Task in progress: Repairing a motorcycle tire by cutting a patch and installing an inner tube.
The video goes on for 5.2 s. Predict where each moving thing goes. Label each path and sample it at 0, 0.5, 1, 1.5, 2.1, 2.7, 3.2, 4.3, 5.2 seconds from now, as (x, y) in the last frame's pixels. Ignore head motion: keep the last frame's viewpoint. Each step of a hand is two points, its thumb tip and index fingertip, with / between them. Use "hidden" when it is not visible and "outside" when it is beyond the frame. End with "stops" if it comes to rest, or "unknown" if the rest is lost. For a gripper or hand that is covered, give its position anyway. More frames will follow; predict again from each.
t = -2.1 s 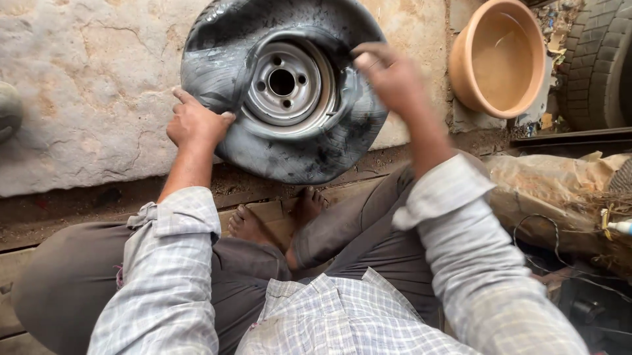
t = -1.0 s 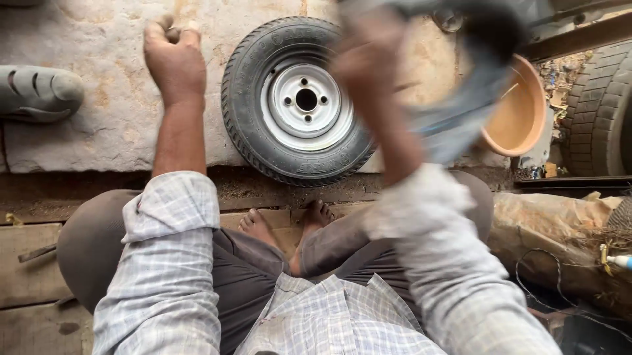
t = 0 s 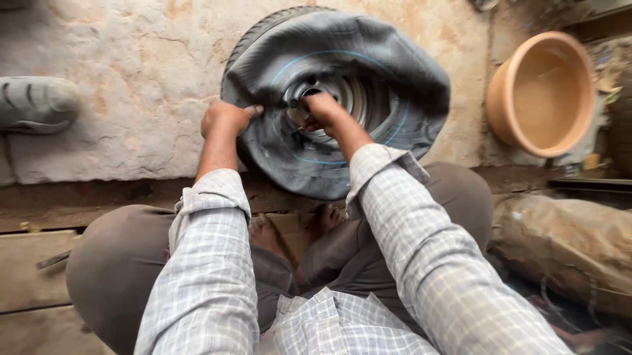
black rubber inner tube with blue stripe: (334, 104) (344, 106) (311, 93) (303, 107) (299, 129) (312, 136) (310, 115) (319, 122) (326, 109)
small tire on silver rim: (311, 99) (318, 115) (311, 121) (306, 129) (306, 129) (306, 129) (306, 129) (306, 129) (325, 124)
left hand: (262, 109)/(216, 104) (286, 172)/(280, 187) (338, 188)/(333, 218) (257, 171)/(231, 172) (233, 132)/(187, 114) (227, 145)/(200, 127) (222, 123)/(188, 99) (271, 140)/(269, 131) (315, 193)/(321, 174)
right hand: (299, 98)/(299, 104) (305, 130)/(306, 126) (316, 134)/(315, 133) (344, 119)/(338, 115) (364, 131)/(378, 116) (408, 129)/(409, 116) (407, 109)/(423, 89) (320, 193)/(314, 169) (335, 145)/(332, 129)

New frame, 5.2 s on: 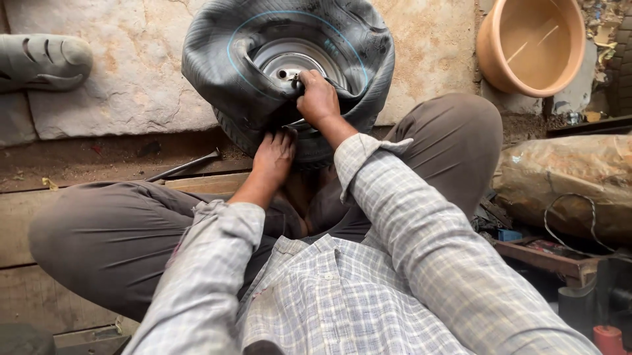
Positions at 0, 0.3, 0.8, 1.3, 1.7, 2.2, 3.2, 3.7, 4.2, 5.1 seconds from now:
black rubber inner tube with blue stripe: (288, 59) (276, 59) (276, 68) (277, 55) (290, 70) (279, 84) (329, 91) (331, 88) (317, 88) (285, 92)
small tire on silver rim: (294, 84) (289, 84) (283, 98) (287, 95) (288, 103) (282, 107) (278, 102) stops
left hand: (289, 149)/(293, 130) (289, 143)/(289, 135) (302, 192)/(293, 157) (291, 194)/(283, 165) (292, 187)/(288, 161) (291, 184)/(284, 162) (309, 181)/(286, 158) (308, 187)/(286, 162) (309, 183)/(286, 160) (303, 173)/(279, 161)
right hand: (302, 96)/(298, 79) (281, 109)/(286, 82) (282, 133)/(286, 108) (278, 119)/(293, 107) (293, 146)/(299, 144) (274, 122)/(276, 120) (404, 59)/(412, 51) (246, 106)/(253, 116) (275, 96)/(279, 125) (292, 39)/(323, 36)

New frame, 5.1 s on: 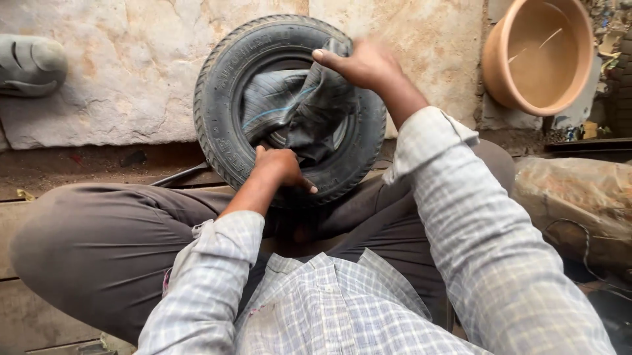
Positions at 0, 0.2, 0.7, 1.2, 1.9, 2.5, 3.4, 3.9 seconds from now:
black rubber inner tube with blue stripe: (299, 104) (297, 103) (299, 91) (277, 92) (279, 99) (285, 104) (283, 101) (290, 102)
left hand: (314, 194)/(289, 176) (316, 198)/(289, 177) (342, 159)/(315, 150) (322, 98)/(311, 107) (330, 122)/(314, 111) (367, 130)/(369, 138) (362, 158)/(339, 155) (318, 197)/(297, 174)
right hand: (315, 56)/(347, 51) (317, 65)/(333, 72) (313, 65)/(305, 43) (321, 21)/outside (342, 108)/(380, 51) (350, 109)/(384, 55) (349, 94)/(374, 59) (295, 149)/(292, 141)

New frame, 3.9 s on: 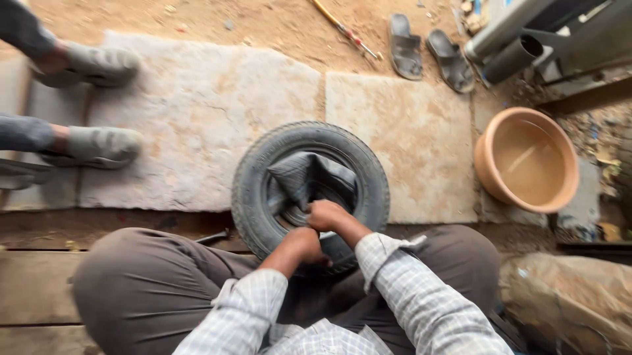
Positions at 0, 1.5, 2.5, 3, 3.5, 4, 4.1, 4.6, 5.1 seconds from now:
black rubber inner tube with blue stripe: (310, 179) (334, 186) (319, 182) (310, 204) (309, 199) (308, 203) (307, 206) (313, 202) (308, 199)
small tire on silver rim: (310, 197) (322, 176) (315, 166) (308, 183) (312, 183) (310, 186) (309, 187) (315, 182) (310, 180)
left hand: (328, 264)/(310, 242) (280, 173)/(258, 146) (324, 236)/(321, 216) (343, 258)/(313, 227) (332, 269)/(312, 242) (330, 274)/(311, 241) (329, 276)/(310, 244) (334, 269)/(318, 241) (331, 265)/(315, 238)
right hand: (311, 220)/(309, 213) (308, 160)/(307, 164) (365, 183)/(350, 166) (340, 213)/(334, 196) (332, 219)/(326, 213) (297, 208)/(301, 213) (285, 192)/(291, 206) (316, 190)/(323, 196) (321, 218)/(332, 213)

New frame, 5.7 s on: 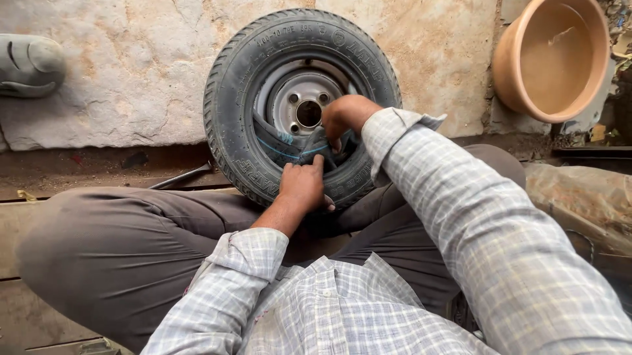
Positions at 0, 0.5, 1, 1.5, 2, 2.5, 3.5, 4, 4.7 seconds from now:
small tire on silver rim: (302, 110) (308, 114) (305, 112) (304, 108) (303, 113) (305, 118) (306, 120) stops
left hand: (333, 211)/(317, 170) (334, 216)/(316, 188) (336, 213)/(314, 182) (293, 75)/(281, 52) (299, 54)/(303, 11) (299, 57)/(303, 15) (303, 60)/(305, 21) stops
right hand: (338, 155)/(339, 139) (352, 163)/(352, 153) (317, 168)/(308, 155) (326, 90)/(326, 82) (300, 104)/(311, 74) (297, 89)/(311, 70) (297, 83)/(312, 76) (297, 84)/(312, 61) (301, 87)/(309, 81)

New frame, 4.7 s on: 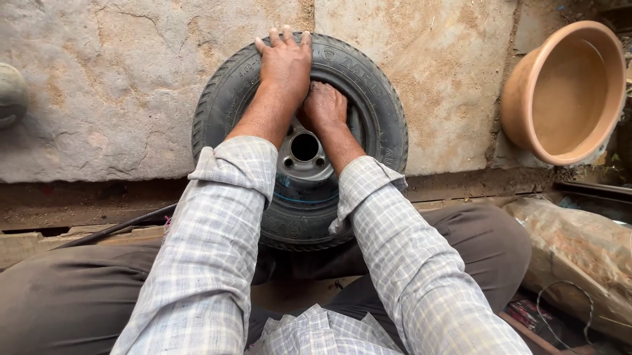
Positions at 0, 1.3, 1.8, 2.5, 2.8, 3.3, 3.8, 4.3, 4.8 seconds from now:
left hand: (296, 70)/(304, 28) (300, 69)/(307, 29) (294, 70)/(300, 26) (295, 73)/(300, 29) (296, 76)/(304, 28) (292, 72)/(293, 24) (297, 70)/(302, 16) (308, 72)/(319, 26) (309, 77)/(323, 31)

